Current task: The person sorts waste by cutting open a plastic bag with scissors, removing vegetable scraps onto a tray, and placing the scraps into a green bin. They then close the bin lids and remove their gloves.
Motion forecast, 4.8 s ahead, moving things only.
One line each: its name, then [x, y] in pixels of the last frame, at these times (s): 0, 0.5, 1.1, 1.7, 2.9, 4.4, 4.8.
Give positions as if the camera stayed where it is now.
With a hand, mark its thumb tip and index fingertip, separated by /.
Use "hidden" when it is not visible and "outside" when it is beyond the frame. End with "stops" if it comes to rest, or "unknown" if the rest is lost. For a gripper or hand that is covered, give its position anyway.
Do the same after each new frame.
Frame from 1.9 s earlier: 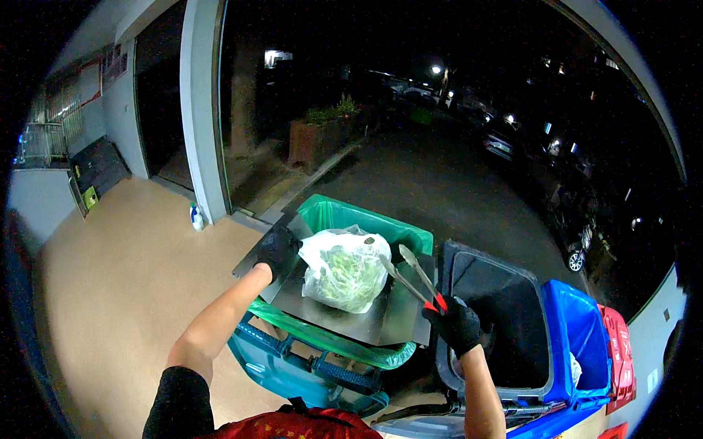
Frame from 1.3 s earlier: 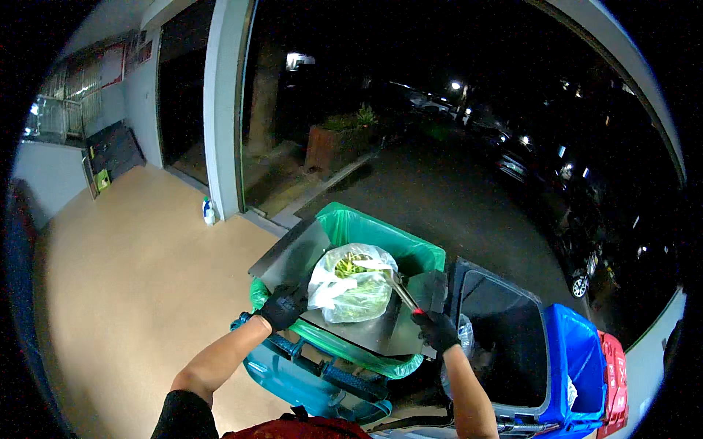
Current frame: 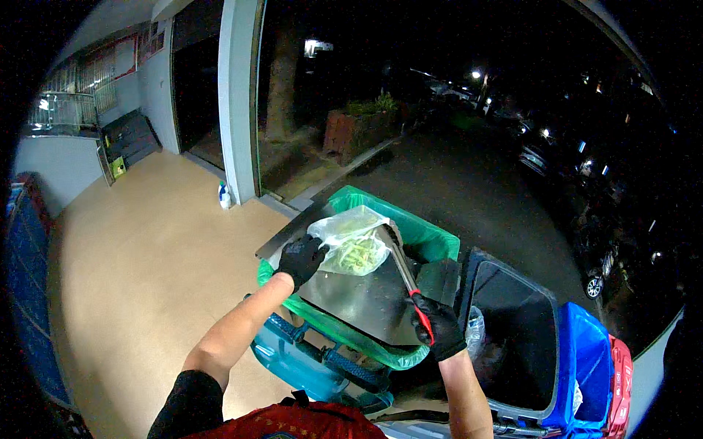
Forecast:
translucent white plastic bag: [351, 238] [400, 224] [393, 209] [465, 223] [481, 340] hidden hidden
red-handled metal tongs: [405, 274] [458, 241] [446, 249] [492, 278] [499, 327] [424, 316] [403, 256]
green vegetable scraps: [357, 255] [379, 281] [377, 274] [377, 274] [377, 274] [377, 274] [376, 248]
left hand: [328, 251]/[318, 242] [381, 165]/[371, 159] [382, 158]/[372, 150] [416, 270]/[428, 239] [285, 284]/[283, 270] [289, 285]/[286, 274] [289, 285]/[287, 275]
right hand: [420, 301]/[412, 302] [467, 268]/[459, 273] [465, 294]/[468, 290] [487, 315]/[491, 309] [507, 323]/[504, 311] [441, 331]/[452, 314] [423, 274]/[430, 258]

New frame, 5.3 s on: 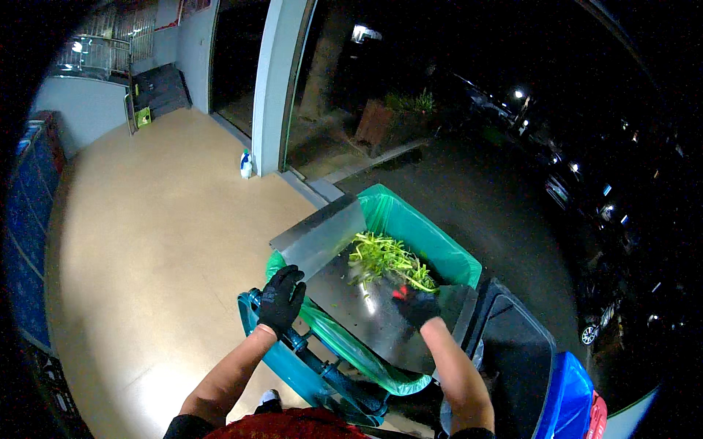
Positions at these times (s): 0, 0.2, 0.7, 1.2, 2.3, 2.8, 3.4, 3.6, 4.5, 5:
red-handled metal tongs: [389, 281] [408, 270] [462, 337] [538, 306] [548, 306] [453, 341] [406, 299] [409, 272] [381, 276] [442, 281]
metal sorting tray: [368, 290] [368, 290] [371, 294] [395, 273] [401, 258] [366, 285] stops
left hand: [302, 288]/[301, 275] [300, 286]/[300, 271] [294, 243]/[291, 229] [317, 157]/[317, 165] [307, 141]/[310, 144] [280, 228]/[284, 218] [292, 299]/[288, 276] [296, 300]/[294, 279] [293, 301]/[296, 283] [295, 301]/[298, 283]
right hand: [394, 299]/[401, 286] [414, 284]/[424, 278] [450, 367]/[452, 364] [531, 327]/[523, 332] [531, 307]/[522, 311] [439, 375]/[451, 363] [416, 310]/[426, 301] [412, 298]/[422, 290] [390, 303]/[404, 291] [445, 301]/[460, 297]

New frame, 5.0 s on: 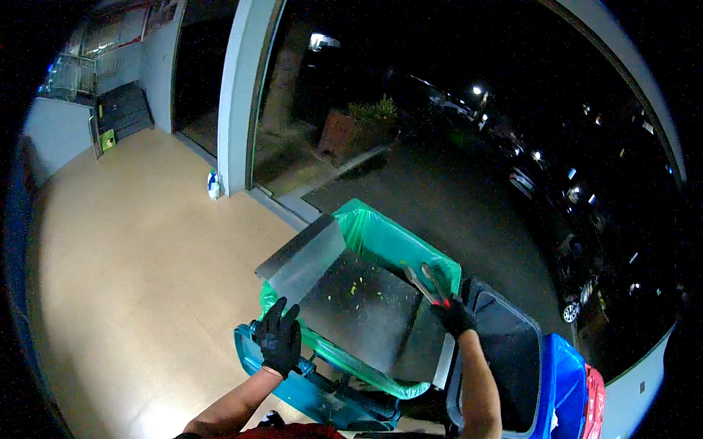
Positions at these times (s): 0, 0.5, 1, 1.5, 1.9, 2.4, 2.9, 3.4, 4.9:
red-handled metal tongs: [428, 288] [445, 362] [381, 415] [376, 419] stops
left hand: [295, 327]/[296, 309] [297, 332]/[299, 312] [296, 330]/[296, 310] [300, 354]/[303, 337] outside outside outside outside outside
right hand: [433, 306]/[446, 300] [463, 394]/[476, 376] [399, 424]/[403, 405] outside outside outside outside outside unknown

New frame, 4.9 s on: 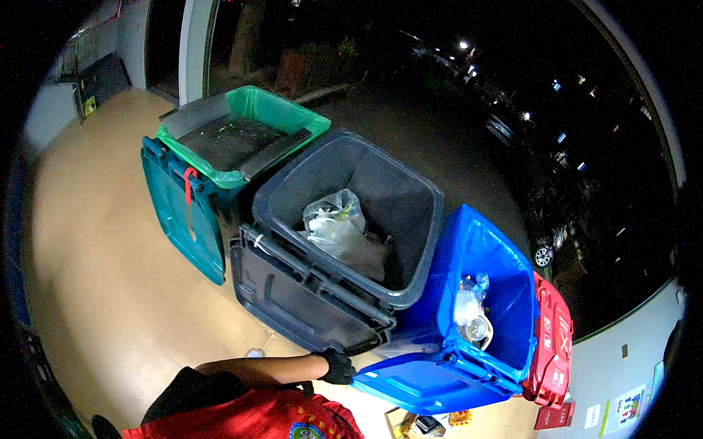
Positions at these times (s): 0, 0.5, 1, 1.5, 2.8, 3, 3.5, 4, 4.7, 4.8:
long wooden stick: hidden hidden hidden [454, 172] [366, 124] [388, 103] [473, 36] [415, 114] [420, 208] [426, 202]
left hand: [347, 382]/[347, 374] [313, 362]/[319, 354] [255, 345]/[264, 333] [292, 256]/[312, 240] [381, 142]/[378, 123] [359, 150]/[361, 135] [464, 84]/[465, 38] [448, 133]/[449, 93] [446, 212]/[455, 186] [456, 204]/[465, 175]

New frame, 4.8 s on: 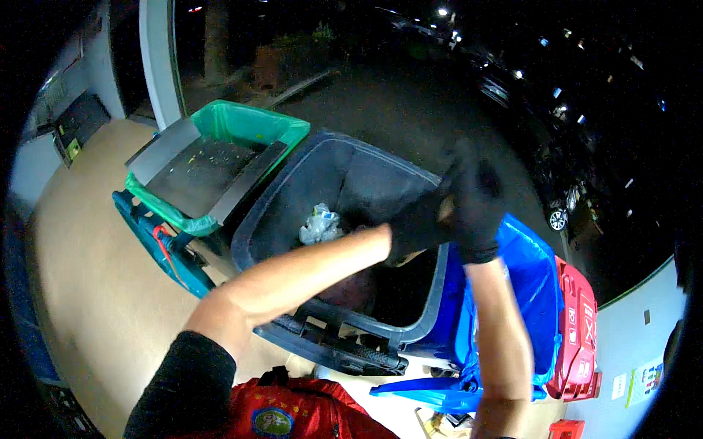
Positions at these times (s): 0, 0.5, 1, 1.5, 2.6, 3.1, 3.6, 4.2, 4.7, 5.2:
long wooden stick: [431, 230] [364, 196] [335, 211] [415, 162] [550, 312] outside hidden [499, 426] [494, 413] [500, 408]
left hand: [470, 225]/[479, 183] [440, 128]/[439, 63] [380, 163]/[369, 119] [561, 62]/outside [361, 326]/[380, 287] [393, 396]/[412, 386] [403, 413]/[410, 408] [448, 422]/[453, 417] [483, 391]/[492, 384] [494, 358]/[496, 351]
right hand: [456, 166]/[453, 154] [399, 68]/[390, 50] [351, 80]/[347, 58] [512, 20]/[513, 1] unknown

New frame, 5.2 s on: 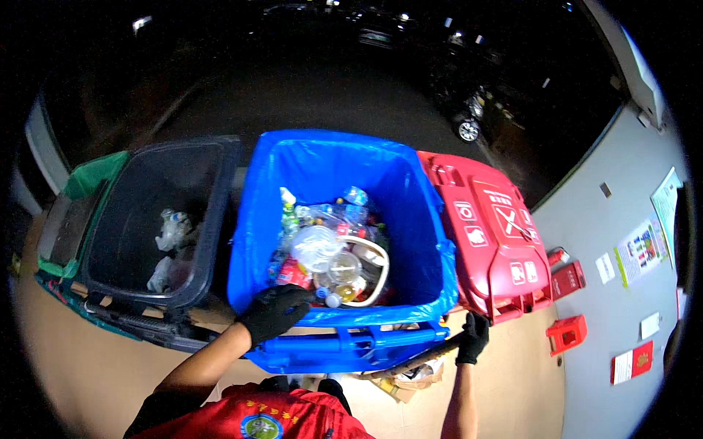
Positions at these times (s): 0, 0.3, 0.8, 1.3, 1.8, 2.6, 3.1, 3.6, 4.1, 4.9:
long wooden stick: [417, 361] [435, 350] [442, 319] [440, 328] stops
left hand: [306, 310]/[311, 299] [308, 306]/[310, 296] [309, 304]/[309, 297] [314, 305]/[309, 300] [319, 304]/[316, 300] [355, 324]/[366, 317] [403, 391]/[407, 383] [461, 422]/[467, 411] [476, 400]/[477, 407] [515, 364]/[516, 369]
right hand: [470, 316]/[472, 317] [483, 304]/[485, 303] [456, 299]/[474, 284] [441, 307]/[457, 288] [453, 318]/[468, 299] outside/[415, 434] outside [498, 434]/[493, 417] [483, 424]/[489, 407] [515, 416]/[513, 413]

